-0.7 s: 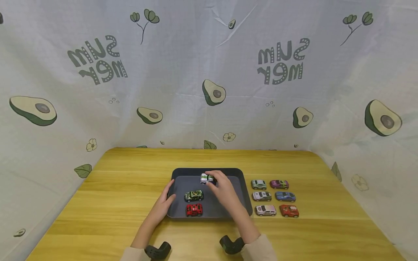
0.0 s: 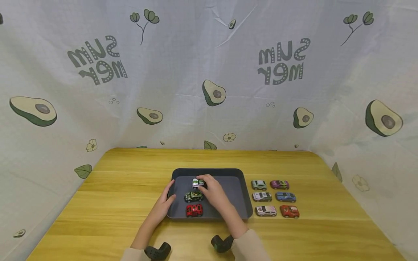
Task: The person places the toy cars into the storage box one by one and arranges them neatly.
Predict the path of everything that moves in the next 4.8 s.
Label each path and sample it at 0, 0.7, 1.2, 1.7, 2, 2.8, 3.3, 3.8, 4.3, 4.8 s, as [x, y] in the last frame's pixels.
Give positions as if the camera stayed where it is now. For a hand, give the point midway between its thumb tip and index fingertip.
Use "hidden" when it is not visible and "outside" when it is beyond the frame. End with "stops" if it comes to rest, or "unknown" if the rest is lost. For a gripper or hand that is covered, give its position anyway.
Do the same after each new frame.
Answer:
right hand: [204, 184] [200, 185] [201, 184] [201, 184] [201, 183] [203, 183] [209, 182] [220, 183] [235, 185] [255, 189]

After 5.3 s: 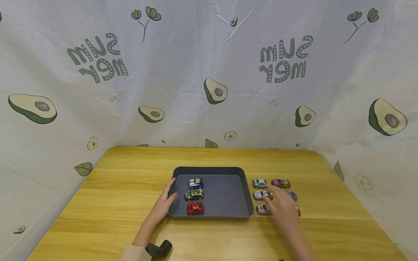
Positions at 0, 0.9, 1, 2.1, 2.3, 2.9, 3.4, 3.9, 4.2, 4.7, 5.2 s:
red and white toy car: [293, 210] [293, 210] [293, 210] [291, 210] [291, 210] [290, 207] [288, 205] [280, 203] [277, 202] [270, 199] [258, 195]
right hand: [273, 192] [293, 205] [293, 206] [298, 210] [298, 209] [296, 206] [294, 204] [286, 202] [283, 202] [277, 200] [262, 199]

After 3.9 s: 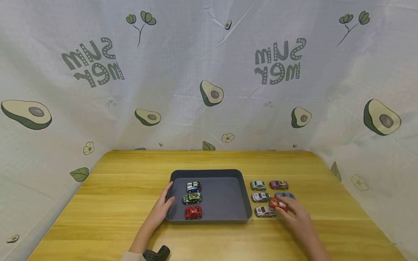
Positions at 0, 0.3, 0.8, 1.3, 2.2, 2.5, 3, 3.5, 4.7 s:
red and white toy car: [278, 204] [275, 203] [268, 200] [256, 197] [227, 199] [219, 206] [214, 212] stops
right hand: [284, 203] [281, 203] [275, 201] [260, 200] [232, 201] [223, 206] [217, 213] [217, 213] [221, 205]

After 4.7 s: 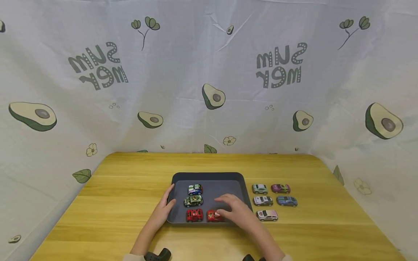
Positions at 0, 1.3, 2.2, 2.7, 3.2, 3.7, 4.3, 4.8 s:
right hand: [222, 208] [277, 199] [294, 197] [295, 202] [296, 203] [296, 203] [293, 203] [290, 201]

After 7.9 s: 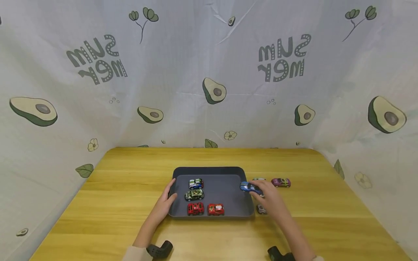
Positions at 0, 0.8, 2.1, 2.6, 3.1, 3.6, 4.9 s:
blue toy car: [251, 188] [230, 187] [215, 193] stops
right hand: [257, 189] [235, 188] [220, 195] [221, 194] [226, 190] [238, 184] [278, 180]

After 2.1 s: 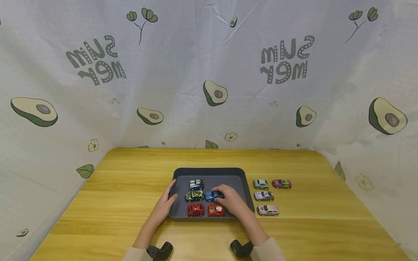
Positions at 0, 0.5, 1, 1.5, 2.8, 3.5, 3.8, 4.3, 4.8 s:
right hand: [220, 197] [221, 197] [226, 193] [238, 187] [278, 184] [288, 184] stops

